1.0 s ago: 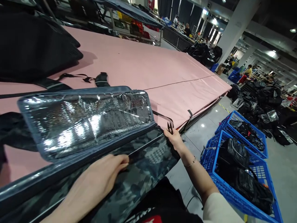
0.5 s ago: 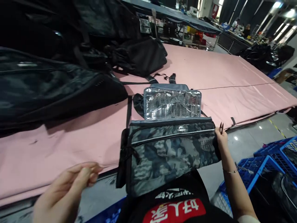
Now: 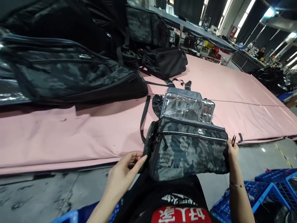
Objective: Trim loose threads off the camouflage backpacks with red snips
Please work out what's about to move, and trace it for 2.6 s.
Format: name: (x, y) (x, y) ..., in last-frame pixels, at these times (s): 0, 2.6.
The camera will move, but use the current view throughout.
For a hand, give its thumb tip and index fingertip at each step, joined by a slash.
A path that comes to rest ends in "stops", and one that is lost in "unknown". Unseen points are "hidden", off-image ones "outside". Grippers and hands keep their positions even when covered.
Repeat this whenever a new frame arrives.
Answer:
camouflage backpack with silver lining: (188, 138) (169, 125)
red thread snips: (233, 142) (204, 148)
left hand: (145, 156)/(142, 156) (161, 165)/(163, 162)
right hand: (228, 138)/(226, 140) (203, 146)/(206, 154)

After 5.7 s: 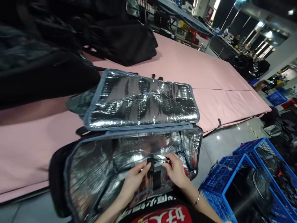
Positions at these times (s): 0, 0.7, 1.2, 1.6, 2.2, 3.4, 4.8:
red thread snips: (168, 161) (165, 161) (167, 159) (169, 159) (164, 168) (177, 144) (178, 137)
right hand: (165, 163)/(164, 157) (163, 162)/(160, 158) (165, 161)/(162, 158) (166, 161)/(164, 158) (155, 173)/(158, 173) (172, 146)/(172, 141) (174, 137)/(175, 137)

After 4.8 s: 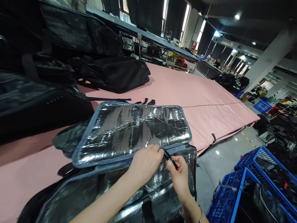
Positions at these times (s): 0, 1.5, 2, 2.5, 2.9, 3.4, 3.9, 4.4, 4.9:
camouflage backpack with silver lining: (128, 170) (128, 173) (130, 174) (126, 173) (126, 173) (126, 173) (125, 167) stops
red thread snips: (173, 161) (151, 165) (143, 168) (148, 167) (147, 169) (151, 168) (168, 146) (167, 144) (167, 155)
left hand: (157, 154)/(159, 160) (122, 168)/(126, 162) (122, 158)/(123, 163) (110, 176)/(111, 193) (130, 166)/(133, 166) (134, 184)/(132, 204) (146, 161)/(149, 157) (158, 161)/(158, 167) (147, 165)/(150, 166)
right hand: (168, 161)/(170, 162) (147, 167)/(148, 167) (137, 171)/(141, 171) (142, 170)/(144, 169) (141, 172)/(145, 172) (145, 169)/(147, 170) (163, 148)/(163, 151) (162, 148)/(164, 151) (159, 159)/(164, 160)

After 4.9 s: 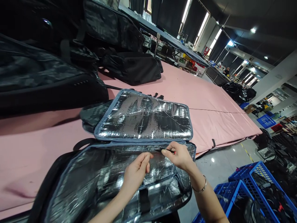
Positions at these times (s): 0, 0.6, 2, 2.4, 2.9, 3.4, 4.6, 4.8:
red thread snips: (170, 150) (173, 144) (176, 146) (172, 147) (167, 146) (166, 146) (175, 141) (170, 142)
left hand: (151, 155)/(153, 158) (151, 159)/(151, 153) (157, 157)/(157, 156) (151, 140)/(149, 145) (150, 142)/(146, 146) (150, 143)/(146, 146) (152, 144)/(151, 146) (153, 143)/(151, 147)
right hand: (162, 152)/(167, 155) (165, 145)/(166, 147) (172, 146)/(171, 147) (170, 147)/(168, 143) (164, 146)/(163, 143) (163, 145)/(161, 145) (172, 142)/(168, 142) (169, 141)/(169, 140)

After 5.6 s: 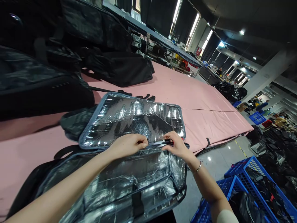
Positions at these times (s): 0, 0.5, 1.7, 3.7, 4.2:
camouflage backpack with silver lining: (121, 161) (121, 158) (122, 156) (126, 169) (130, 161)
red thread snips: (166, 142) (169, 142) (172, 145) (149, 168) (154, 156)
left hand: (147, 144)/(143, 149) (151, 155)/(150, 154) (154, 154)/(154, 154) unknown
right hand: (162, 146)/(161, 139) (165, 145)/(163, 145) (169, 145)/(168, 144) (149, 161)/(145, 154) (154, 154)/(147, 151)

